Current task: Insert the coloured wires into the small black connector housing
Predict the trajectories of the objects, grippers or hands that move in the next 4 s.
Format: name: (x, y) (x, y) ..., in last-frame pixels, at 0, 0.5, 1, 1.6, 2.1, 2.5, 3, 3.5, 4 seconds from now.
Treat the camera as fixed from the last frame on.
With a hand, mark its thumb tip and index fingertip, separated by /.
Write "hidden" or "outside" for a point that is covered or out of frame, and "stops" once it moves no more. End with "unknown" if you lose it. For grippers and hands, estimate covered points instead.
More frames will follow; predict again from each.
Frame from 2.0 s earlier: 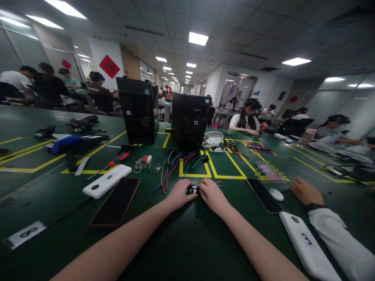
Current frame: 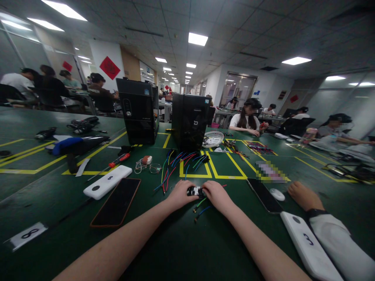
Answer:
small black connector housing with wires: (195, 191) (194, 190) (194, 190) (200, 193) (198, 199) (214, 180) stops
small black connector housing with wires: (205, 158) (205, 158) (205, 158) (205, 158) (203, 163) (197, 176) (187, 188) stops
left hand: (198, 198)/(196, 189) (197, 197)/(196, 188) (194, 189)/(195, 180) (193, 184)/(188, 188) (185, 185)/(187, 177) (199, 218)/(197, 218) (187, 195)/(187, 183) stops
right hand: (204, 190)/(202, 191) (204, 191)/(201, 193) (197, 199)/(192, 187) (202, 198)/(202, 194) (204, 211)/(198, 209) (217, 184)/(211, 183) (197, 196)/(187, 188) (191, 190)/(189, 189) (193, 186)/(190, 186)

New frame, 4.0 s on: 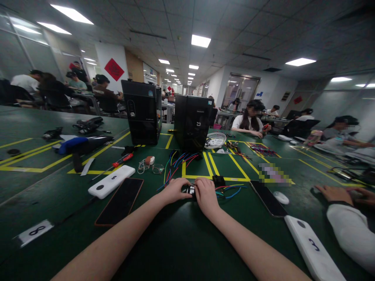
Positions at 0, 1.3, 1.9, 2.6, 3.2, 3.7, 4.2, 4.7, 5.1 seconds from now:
right hand: (196, 187)/(193, 186) (200, 189)/(199, 193) (199, 186)/(196, 181) (194, 187)/(193, 187) stops

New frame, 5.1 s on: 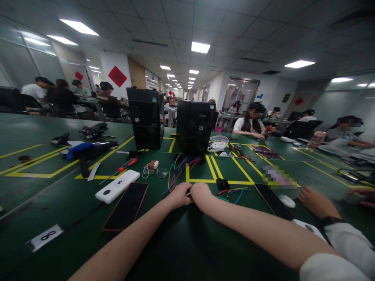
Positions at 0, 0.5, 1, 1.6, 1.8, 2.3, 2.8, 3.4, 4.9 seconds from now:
small black connector housing with wires: (189, 194) (196, 196) (198, 196) (197, 196) (197, 195) (197, 196) (197, 196) (197, 196) (205, 191)
blue wire: (212, 209) (212, 209) (212, 209) (212, 209) (212, 209) (212, 209) (212, 209) (212, 209) (250, 221)
left hand: (193, 200)/(194, 192) (196, 202)/(195, 191) (196, 202)/(196, 191) (196, 202)/(198, 192) (196, 202)/(198, 192) (196, 202)/(197, 192) (196, 202)/(197, 192) (196, 202)/(197, 193) (186, 186)/(192, 183)

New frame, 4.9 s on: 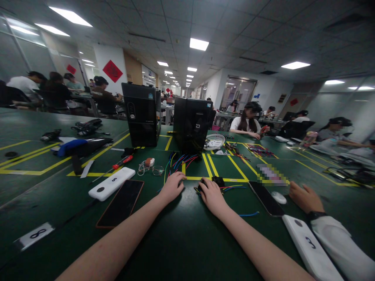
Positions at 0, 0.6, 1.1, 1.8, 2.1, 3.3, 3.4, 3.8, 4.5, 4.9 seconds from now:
small black connector housing with wires: (219, 181) (219, 181) (219, 181) (219, 181) (223, 182) (224, 168) stops
small black connector housing with wires: (200, 188) (211, 183) (215, 180) (215, 180) (215, 181) (215, 164) stops
small black connector housing with wires: (199, 158) (199, 158) (196, 159) (192, 177) (183, 188) (183, 188) (182, 188) (188, 189) (186, 191) (185, 191)
blue wire: (243, 215) (253, 205) (224, 190) stops
long red wire: hidden hidden hidden (194, 244) (205, 242) (202, 240) (203, 240) (224, 233) (241, 210) (234, 209)
left hand: (182, 183)/(188, 180) (183, 184)/(188, 183) (181, 175)/(185, 175) (187, 173)/(190, 173) (187, 184)/(189, 181) (183, 178)/(188, 175) (177, 178)/(182, 174) (182, 189)/(188, 181) (188, 198)/(188, 188) (187, 199)/(188, 189)
right hand: (202, 192)/(199, 184) (208, 180)/(206, 172) (183, 165)/(186, 161) (189, 202)/(187, 193) (217, 196)/(217, 174) (211, 167)/(220, 161) (203, 171)/(206, 165) (195, 197)/(191, 189) (190, 196)/(188, 191) (190, 187)/(186, 187)

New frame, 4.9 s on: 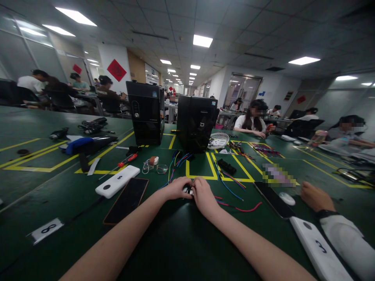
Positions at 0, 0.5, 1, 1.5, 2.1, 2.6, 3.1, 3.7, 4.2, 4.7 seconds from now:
long red wire: (240, 210) (222, 203) (240, 209) (241, 209) (220, 203) (238, 208) (239, 206) (238, 204) (237, 206) (237, 201)
right hand: (194, 186)/(191, 186) (209, 166)/(204, 160) (192, 187)/(192, 188) (194, 185)/(192, 188) (205, 165)/(203, 167) (197, 191)/(196, 192) (199, 190)/(196, 192) (200, 190)/(200, 192) (201, 191)/(200, 192) (202, 185)/(203, 188)

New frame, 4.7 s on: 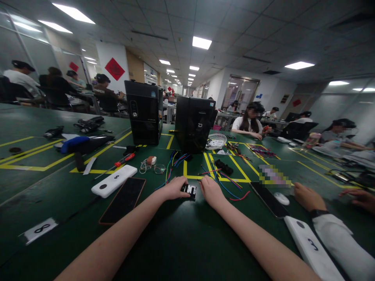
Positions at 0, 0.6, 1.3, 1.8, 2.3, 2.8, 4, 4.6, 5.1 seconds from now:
small black connector housing with wires: (189, 191) (191, 188) (206, 183) (205, 181) (213, 179) stops
small black connector housing with wires: (188, 157) (188, 157) (188, 157) (187, 158) (196, 185) (191, 192) (189, 190) (188, 190) (192, 193)
long red wire: (233, 200) (238, 194) stops
long red wire: hidden hidden hidden hidden (220, 231) (229, 204) (230, 203) (231, 200) (217, 198)
left hand: (189, 196)/(188, 187) (191, 193)/(194, 183) (180, 179)/(178, 175) (188, 179)/(181, 182) (190, 187)/(192, 183) (189, 196)/(190, 186) stops
right hand: (200, 184)/(200, 187) (194, 185)/(192, 176) (203, 183)/(202, 174) (201, 186)/(199, 178) (196, 192)/(195, 183) (210, 199)/(205, 191) (192, 191)/(191, 193) (192, 189)/(190, 188) (207, 175)/(207, 173)

